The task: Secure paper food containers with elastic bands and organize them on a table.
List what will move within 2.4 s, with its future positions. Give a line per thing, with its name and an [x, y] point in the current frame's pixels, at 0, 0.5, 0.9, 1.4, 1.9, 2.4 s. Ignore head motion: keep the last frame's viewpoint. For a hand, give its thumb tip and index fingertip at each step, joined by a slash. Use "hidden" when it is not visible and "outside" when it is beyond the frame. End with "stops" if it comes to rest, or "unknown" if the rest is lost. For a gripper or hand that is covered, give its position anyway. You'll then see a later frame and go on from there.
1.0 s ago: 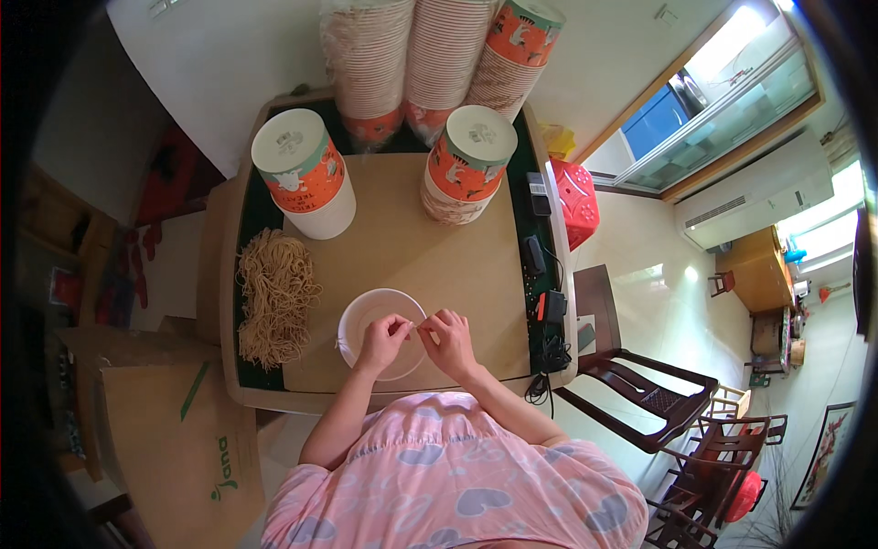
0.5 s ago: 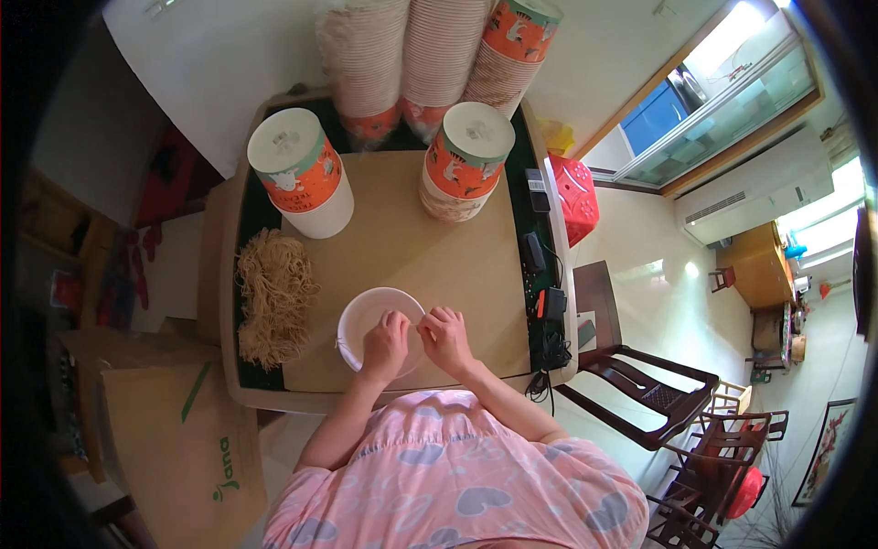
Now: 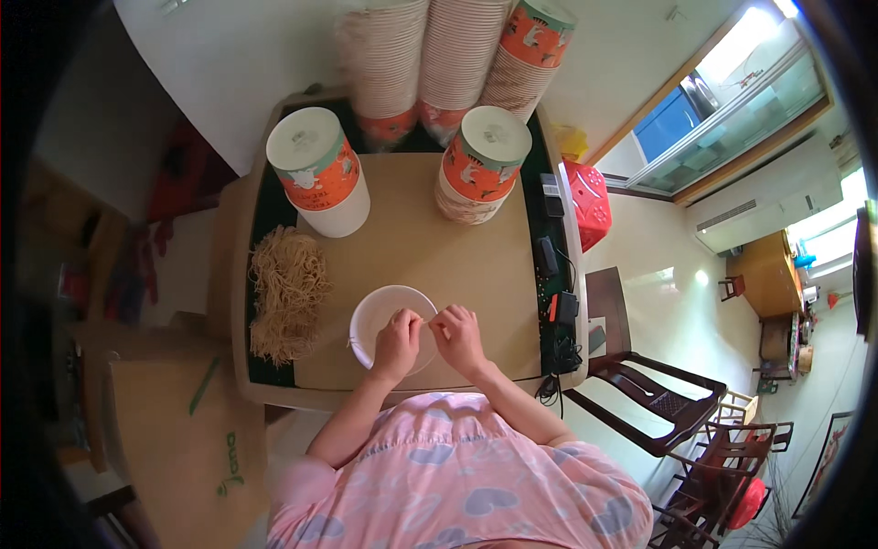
white paper food container: [392, 331] [386, 331] [388, 331] [407, 339] [403, 346] [416, 346]
left hand: [416, 322]/[412, 322] [424, 320]/[421, 324] [440, 337]/[438, 338] [398, 304]/[397, 307] [376, 313]/[378, 315] [387, 333]/[384, 317]
right hand: [432, 328]/[436, 328] [434, 329]/[437, 324] [440, 329]/[442, 325] [444, 327]/[448, 317] [440, 327]/[442, 316] [451, 315]/[447, 316]

